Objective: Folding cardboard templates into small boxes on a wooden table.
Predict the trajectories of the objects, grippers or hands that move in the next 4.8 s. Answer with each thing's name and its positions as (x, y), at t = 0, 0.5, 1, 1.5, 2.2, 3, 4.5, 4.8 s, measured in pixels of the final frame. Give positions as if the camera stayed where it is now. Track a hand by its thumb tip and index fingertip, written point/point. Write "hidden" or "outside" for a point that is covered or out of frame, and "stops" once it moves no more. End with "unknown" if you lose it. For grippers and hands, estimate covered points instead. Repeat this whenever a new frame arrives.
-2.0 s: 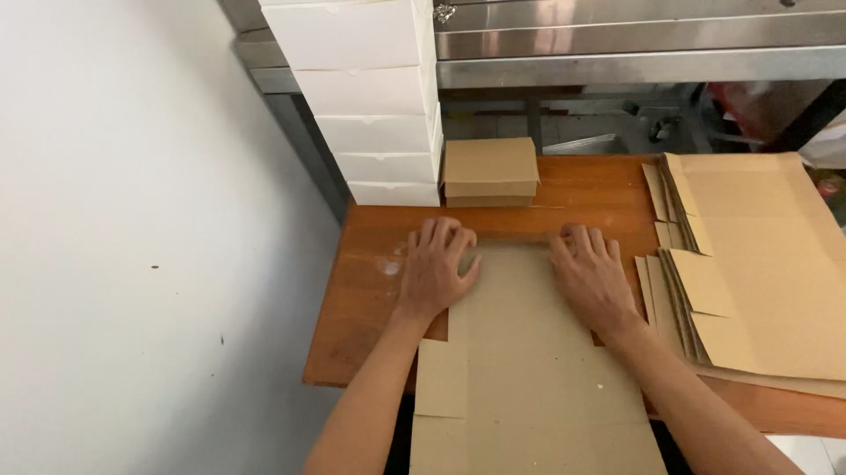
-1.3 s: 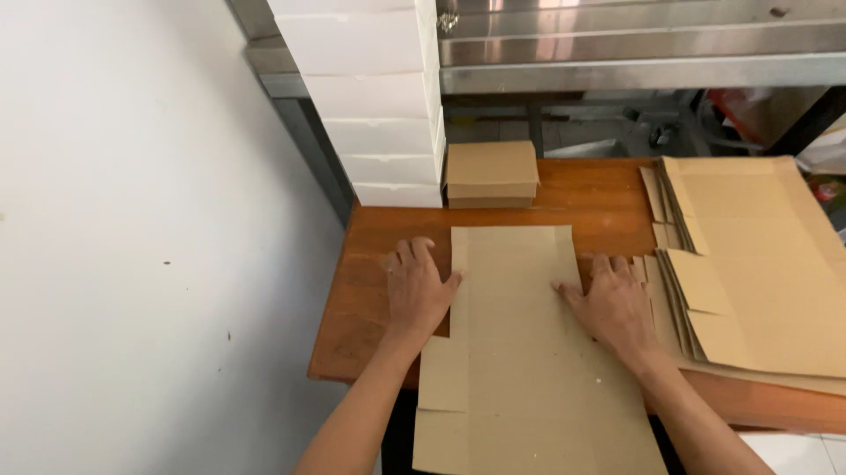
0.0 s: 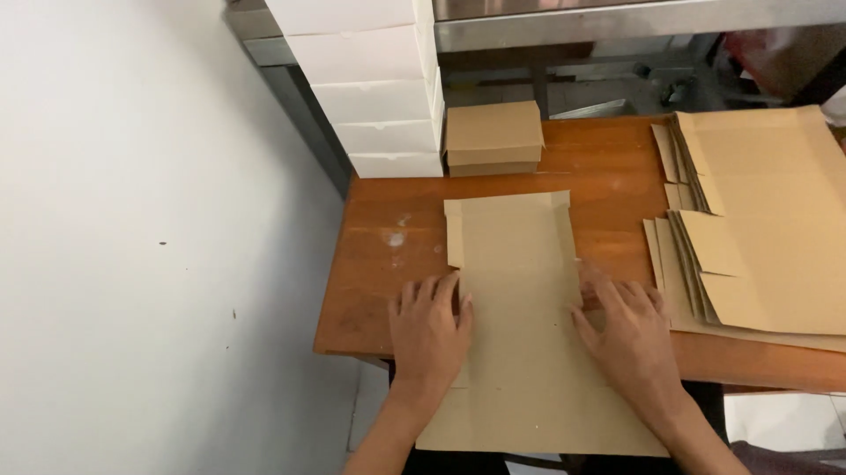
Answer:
brown cardboard box template: (520, 314) (525, 302) (532, 287) (531, 288) (533, 285) (529, 280) (534, 271) (531, 270)
left hand: (466, 298)/(457, 274) (482, 311)/(479, 288) (473, 296)/(450, 257) (528, 352)/(511, 306) (459, 340)/(455, 302) (473, 376)/(466, 320) (526, 347)/(531, 307) (491, 337)/(470, 293)
right hand: (575, 314)/(580, 265) (553, 331)/(547, 308) (592, 326)/(592, 278) (569, 371)/(573, 327) (611, 349)/(616, 321) (602, 372)/(616, 358) (529, 364)/(532, 312) (569, 362)/(568, 317)

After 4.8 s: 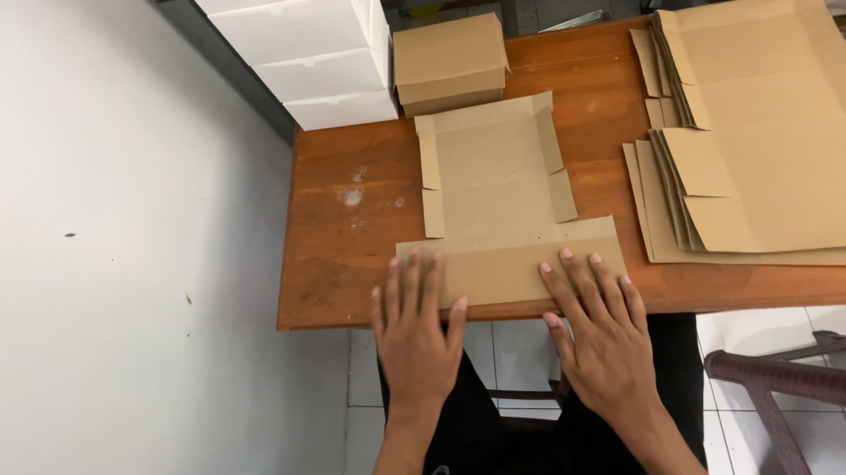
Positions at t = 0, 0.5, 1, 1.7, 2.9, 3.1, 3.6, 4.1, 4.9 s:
brown cardboard box template: (500, 220) (499, 218) (493, 222) (488, 229) (497, 238) (496, 236) (500, 239) (502, 227) (493, 236)
left hand: (463, 299)/(435, 254) (524, 311)/(514, 267) (512, 308)/(507, 268) (469, 265)/(463, 250) (473, 275)/(470, 259) (473, 275)/(470, 258) (479, 278)/(469, 259) (481, 276)/(473, 259) (472, 289)/(474, 277)
right hand: (548, 316)/(544, 268) (551, 317)/(555, 265) (540, 286)/(545, 256) (516, 282)/(512, 245) (512, 303)/(526, 248) (516, 301)/(527, 246) (516, 304)/(530, 252) (519, 304)/(531, 248) (510, 300)/(543, 275)

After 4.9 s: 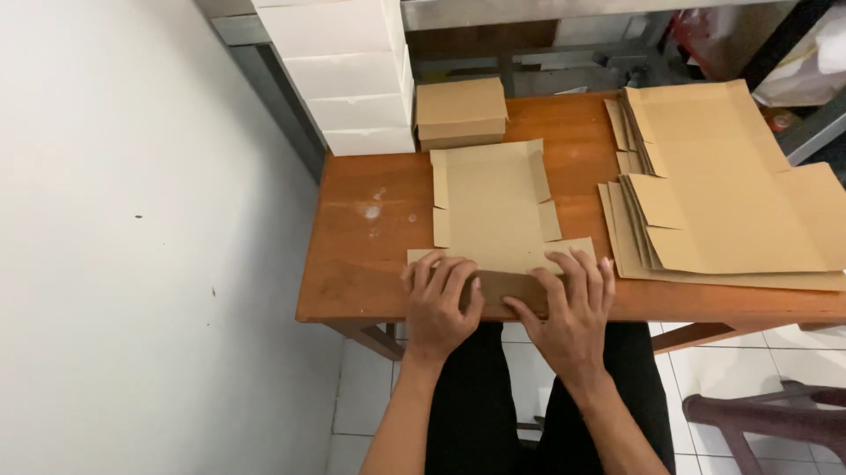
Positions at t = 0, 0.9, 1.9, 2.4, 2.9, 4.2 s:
brown cardboard box template: (494, 237) (500, 232) (499, 234) (500, 244) (498, 235) (505, 276)
left hand: (476, 277)/(477, 268) (454, 256)/(431, 232) (466, 244)/(456, 220) (456, 249)/(447, 238) (458, 227)/(444, 190) (452, 207)/(441, 208)
right hand: (505, 294)/(533, 272) (539, 262)/(545, 228) (535, 263)/(539, 226) (545, 232)/(557, 236) (538, 213)/(550, 192) (549, 208)/(556, 208)

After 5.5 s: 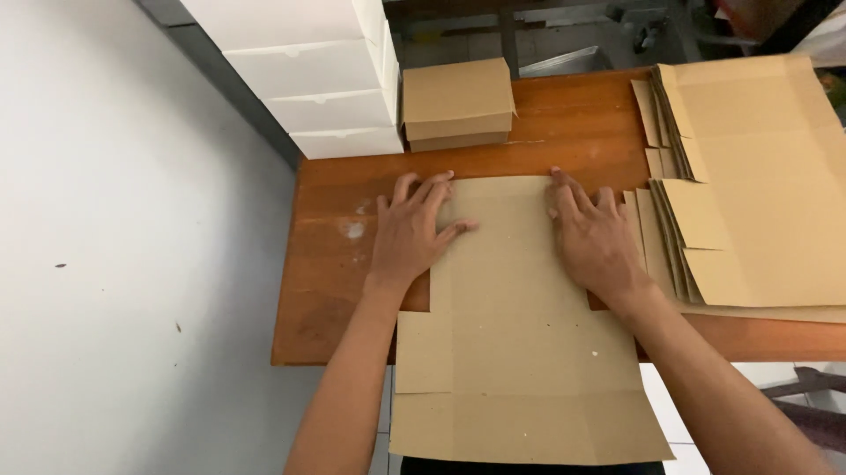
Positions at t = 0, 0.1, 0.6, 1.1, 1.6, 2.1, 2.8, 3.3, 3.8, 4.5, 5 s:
brown cardboard box template: (509, 306) (508, 306) (507, 308) (507, 311) (510, 308) (514, 315) (514, 312) (515, 291) (486, 280) (498, 271) (496, 266)
left hand: (476, 220)/(449, 201) (476, 220)/(456, 191) (468, 224)/(458, 216) (480, 237)/(460, 222) (474, 233)/(473, 200) (456, 260)/(428, 231) (456, 278)/(439, 247) (464, 277)/(423, 270) (475, 297)/(475, 272) (452, 297)/(447, 257) (424, 310)/(398, 282)
right hand: (559, 212)/(559, 201) (556, 213)/(542, 182) (545, 215)/(535, 211) (531, 231)/(526, 213) (525, 234)/(521, 201) (522, 246)/(567, 197) (553, 260)/(571, 244) (572, 284)/(574, 231) (520, 298)/(513, 266) (551, 285)/(554, 257) (565, 324)/(606, 258)

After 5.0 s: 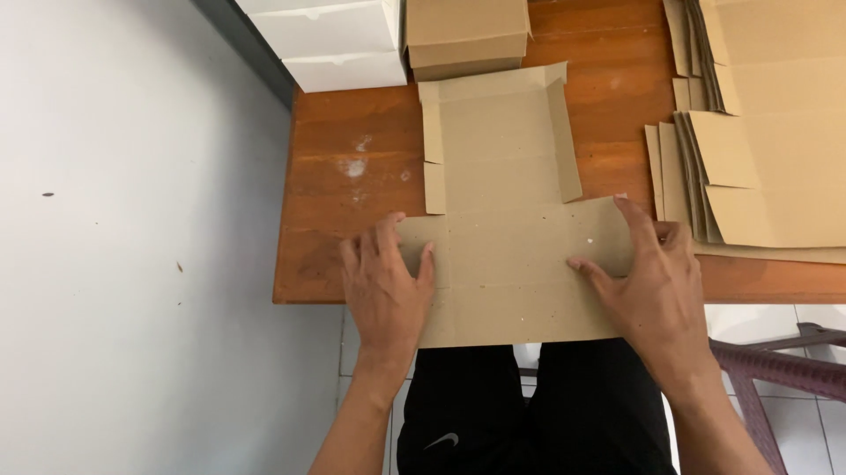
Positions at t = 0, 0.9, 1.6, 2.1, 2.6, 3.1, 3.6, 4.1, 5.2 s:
brown cardboard box template: (504, 203) (505, 209) (498, 192) (499, 195) (502, 187) (505, 185) (502, 191) (499, 198) (490, 182)
left hand: (428, 250)/(400, 219) (512, 314)/(497, 267) (435, 281)/(426, 257) (442, 274)/(412, 229) (472, 266)/(485, 243) (485, 261)/(486, 224) (489, 323)/(472, 300) (450, 329)/(469, 304) (425, 295)/(384, 259)
right hand: (573, 263)/(621, 194) (523, 290)/(520, 265) (589, 269)/(589, 244) (574, 256)/(614, 256) (516, 276)/(493, 245) (554, 255)/(562, 209) (555, 322)/(569, 291) (563, 329)/(571, 297) (622, 271)/(661, 247)

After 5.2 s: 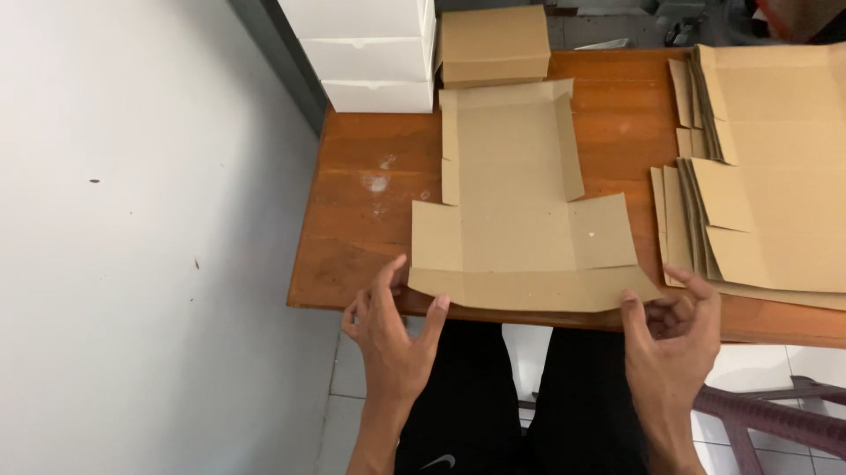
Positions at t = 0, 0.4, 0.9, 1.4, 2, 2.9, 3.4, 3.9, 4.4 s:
brown cardboard box template: (513, 198) (515, 180) (515, 177) (514, 172) (512, 174) (513, 167) (513, 171) (526, 206) (538, 157)
left hand: (444, 299)/(405, 262) (435, 284)/(410, 227) (468, 223)/(462, 202) (478, 187)/(431, 164) (456, 224)/(441, 155) (469, 212)/(454, 162) (465, 215)/(458, 161) (476, 187)/(466, 163) (503, 140)/(477, 118)
right hand: (631, 291)/(669, 271) (628, 263)/(654, 244) (623, 258)/(634, 258) (612, 193)/(608, 212) (583, 229)/(594, 196) (587, 228)/(572, 176) (583, 238)/(569, 170) (574, 226)/(589, 159) (591, 163)/(613, 108)

